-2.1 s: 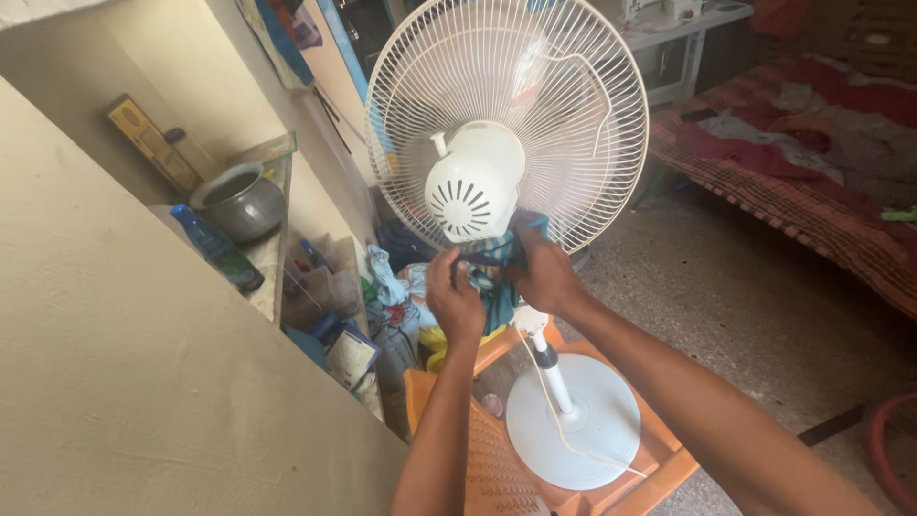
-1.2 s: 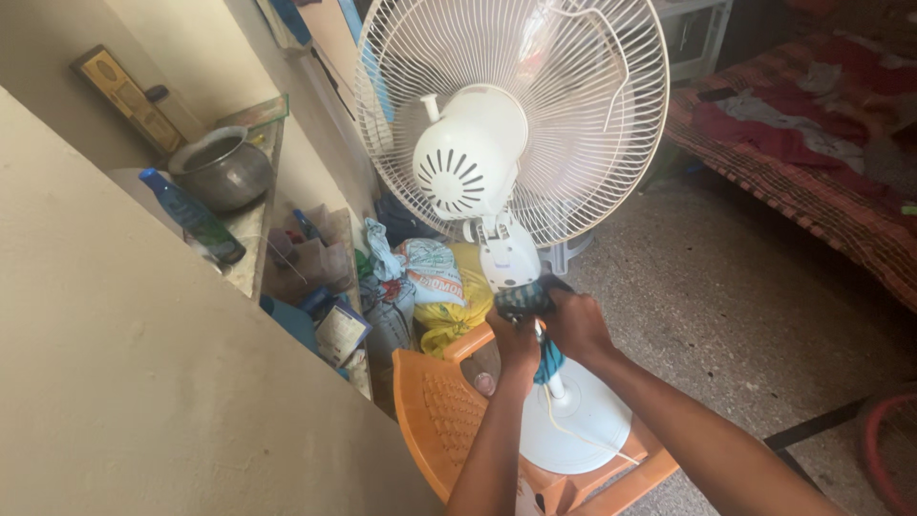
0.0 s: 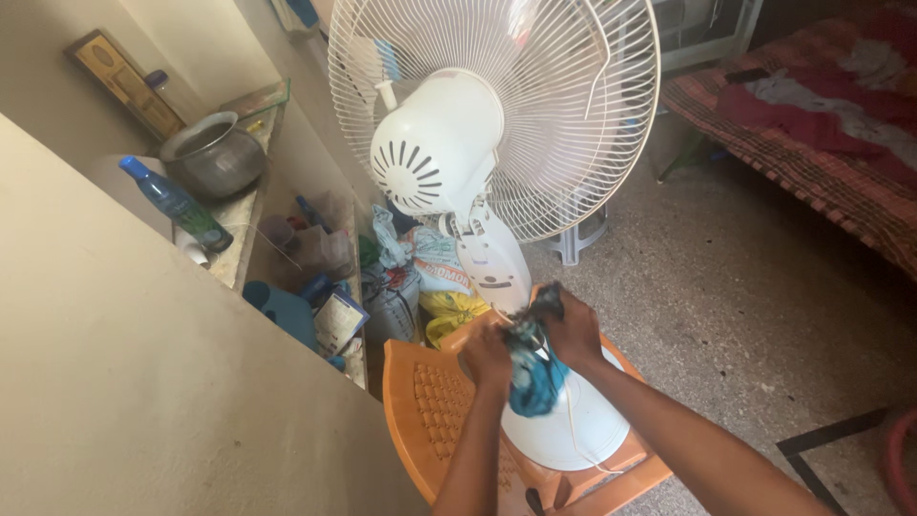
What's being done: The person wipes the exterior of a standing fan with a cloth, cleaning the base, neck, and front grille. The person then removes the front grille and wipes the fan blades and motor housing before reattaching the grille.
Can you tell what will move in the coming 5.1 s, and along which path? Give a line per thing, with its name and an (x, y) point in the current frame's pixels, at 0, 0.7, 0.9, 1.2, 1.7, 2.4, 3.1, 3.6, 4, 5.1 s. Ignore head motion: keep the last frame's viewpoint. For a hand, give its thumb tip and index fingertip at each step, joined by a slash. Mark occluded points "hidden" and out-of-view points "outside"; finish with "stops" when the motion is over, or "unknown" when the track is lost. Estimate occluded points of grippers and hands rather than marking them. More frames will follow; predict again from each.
teal and purple cloth: (532, 361) (529, 343) (547, 389) (527, 313) (544, 358) (533, 343) (537, 332) (558, 390) (536, 341) (541, 348)
left hand: (495, 326)/(493, 328) (528, 349)/(515, 317) (521, 370)/(512, 338) (504, 322)/(470, 293) (516, 319)/(511, 309) (517, 326)/(501, 312) (515, 318)/(510, 308) (546, 377)/(539, 358) (540, 349)/(512, 329) (556, 363)/(526, 342)
right hand: (545, 311)/(541, 301) (526, 320)/(526, 314) (546, 337)/(544, 333) (540, 310)/(540, 294) (541, 324)/(536, 317) (533, 322)/(529, 319) (537, 341)/(533, 320) (555, 378)/(562, 367) (545, 360)/(543, 321) (540, 373)/(548, 362)

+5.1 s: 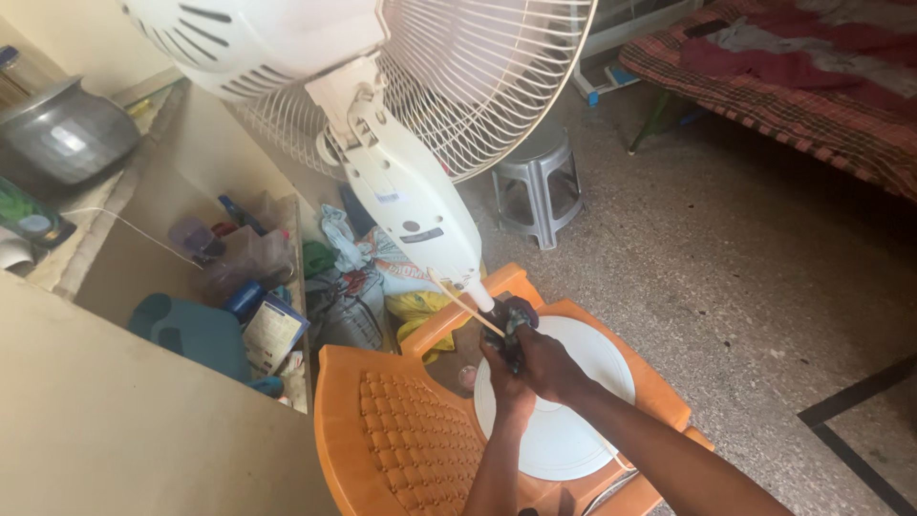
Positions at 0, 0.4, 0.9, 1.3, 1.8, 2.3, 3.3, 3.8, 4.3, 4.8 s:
teal and purple cloth: (510, 330) (548, 371) (520, 335) (541, 369) (523, 341) (496, 314) (342, 114) outside outside outside
left hand: (533, 349)/(492, 324) (553, 390)/(519, 362) (535, 365)/(503, 336) (548, 373)/(521, 356) (524, 352)/(500, 335) (465, 345)/(430, 309) (313, 158)/(224, 73) (61, 11)/outside outside outside
right hand: (510, 362)/(521, 347) (537, 390)/(538, 374) (534, 375)/(526, 343) (542, 387)/(543, 371) (529, 375)/(529, 347) (524, 335)/(513, 313) (377, 149)/(378, 119) (264, 66)/outside outside outside

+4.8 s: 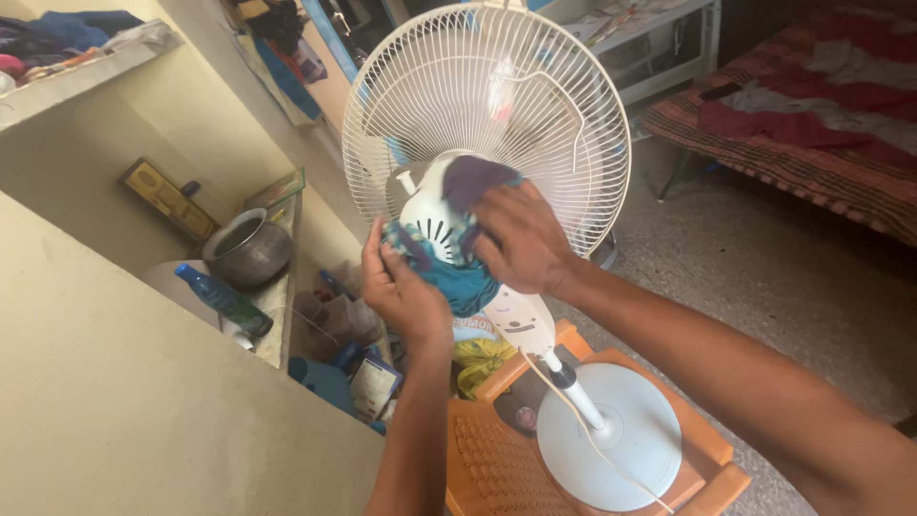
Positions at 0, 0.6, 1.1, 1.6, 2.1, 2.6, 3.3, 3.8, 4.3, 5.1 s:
teal and purple cloth: (456, 258) (490, 198) (534, 171) (545, 192) (578, 230) (566, 152) (539, 167) (540, 152) (543, 164) (527, 132)
left hand: (388, 249)/(382, 219) (470, 210)/(458, 180) (503, 164)/(491, 141) (548, 220)/(523, 182) (550, 238)/(544, 228) (522, 142)/(505, 121) (495, 148)/(488, 134) (486, 136)/(472, 115) (498, 149)/(483, 123) (498, 143)/(481, 127)
right hand: (478, 242)/(473, 214) (498, 215)/(485, 203) (544, 142)/(531, 130) (579, 218)/(561, 201) (606, 200)/(590, 194) (604, 130)/(570, 110) (561, 165)/(551, 142) (555, 125)/(529, 98) (560, 132)/(541, 103) (538, 155)/(533, 126)

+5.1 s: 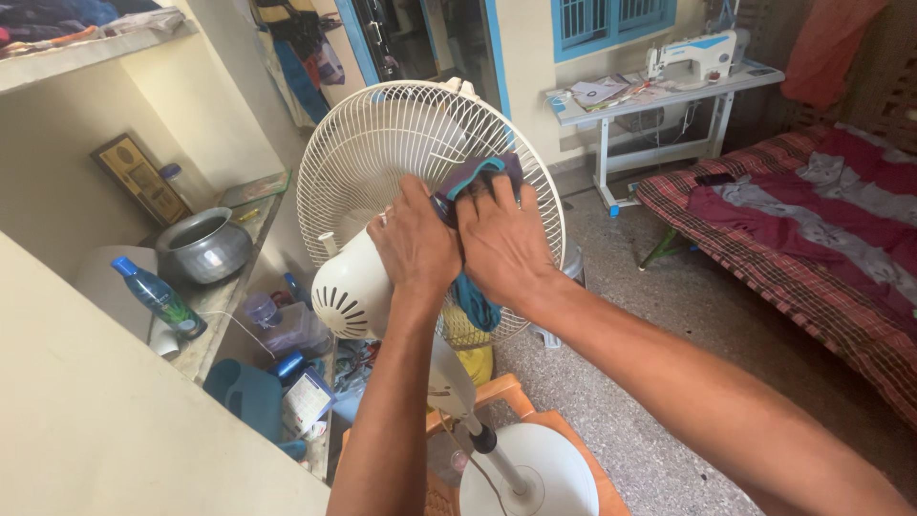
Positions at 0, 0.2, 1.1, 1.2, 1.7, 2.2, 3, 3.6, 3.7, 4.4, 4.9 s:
teal and purple cloth: (466, 208) (470, 224) (479, 263) (479, 271) (469, 232) (448, 224) (436, 207) (426, 242) (406, 217) (371, 222) (347, 218)
left hand: (438, 210)/(423, 192) (438, 218)/(423, 194) (442, 222)/(426, 196) (444, 224)/(426, 197) (443, 228)/(422, 196) (378, 181)/(362, 169) (380, 201)/(379, 188) (395, 235)/(374, 223) (369, 210)/(352, 204) (344, 220)/(342, 212) (333, 235)/(348, 229)
right hand: (469, 235)/(471, 205) (481, 243)/(483, 218) (515, 266)/(506, 243) (519, 265)/(504, 242) (478, 248)/(468, 206) (470, 190)/(455, 147) (469, 187)/(438, 149) (450, 250)/(435, 232) (441, 220)/(415, 184) (406, 221)/(396, 196) (357, 224)/(363, 190)

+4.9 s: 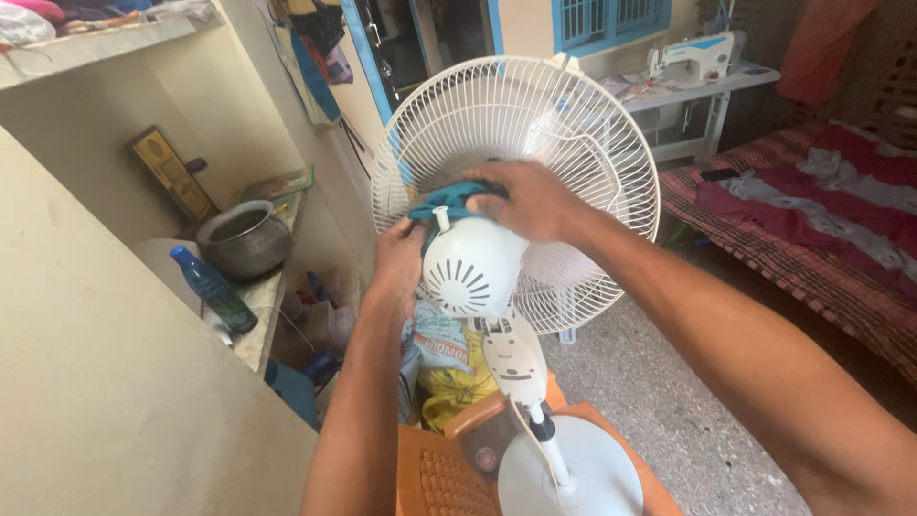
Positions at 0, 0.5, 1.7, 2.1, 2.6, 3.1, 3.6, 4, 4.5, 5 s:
teal and purple cloth: (449, 202) (433, 235) (470, 344) (487, 334) (487, 336) (491, 325) (495, 331) (497, 329) stops
left hand: (429, 220)/(441, 215) (427, 264)/(432, 224) (463, 328)/(476, 302) (502, 323)/(468, 303) (476, 319)/(465, 316) (488, 328)/(443, 313) (497, 337)/(486, 322) (479, 338)/(426, 302) (489, 336)/(480, 312) (486, 327)/(479, 303)
right hand: (471, 206)/(469, 173) (432, 188)/(447, 211) (458, 188)/(458, 214) (458, 192)/(456, 218) (499, 356)/(510, 308) (532, 320)/(524, 283) (517, 361)/(511, 338) (530, 337)/(521, 298) (501, 359)/(517, 310) (504, 342)/(505, 310)

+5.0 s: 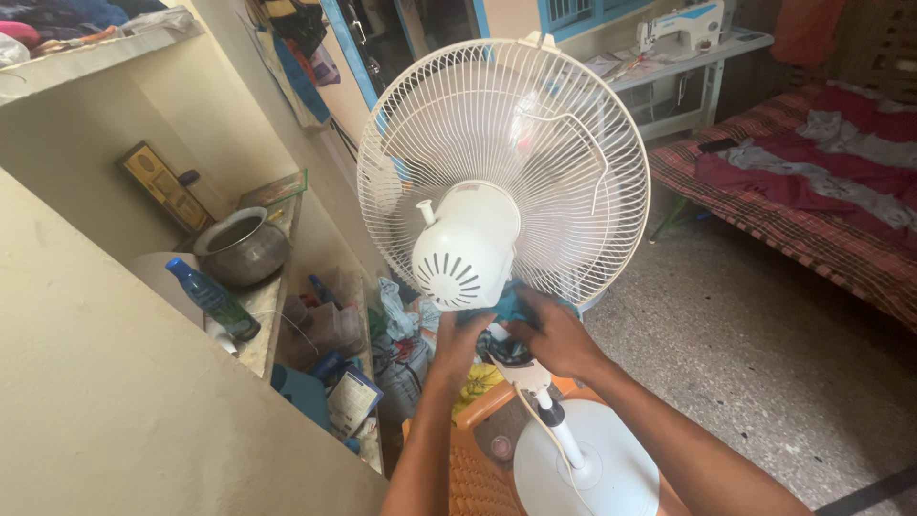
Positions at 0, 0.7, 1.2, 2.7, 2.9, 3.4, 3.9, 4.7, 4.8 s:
teal and purple cloth: (507, 312) (500, 315) (510, 338) (506, 343) (535, 331) (525, 337) (517, 369) (503, 359) (489, 357)
left hand: (491, 313)/(482, 290) (484, 331)/(450, 306) (499, 354)/(460, 313) (502, 360)/(496, 342) (540, 354)/(528, 340) (523, 354)/(514, 331) (524, 368)/(496, 340) (455, 370)/(447, 331) (448, 354)/(439, 320)
right hand: (509, 326)/(508, 294) (541, 318)/(536, 288) (548, 351)/(544, 327) (531, 355)/(518, 337) (539, 334)/(542, 306) (538, 346)/(522, 316) (507, 382)/(504, 356) (525, 359)/(516, 336) (514, 368)/(504, 341)

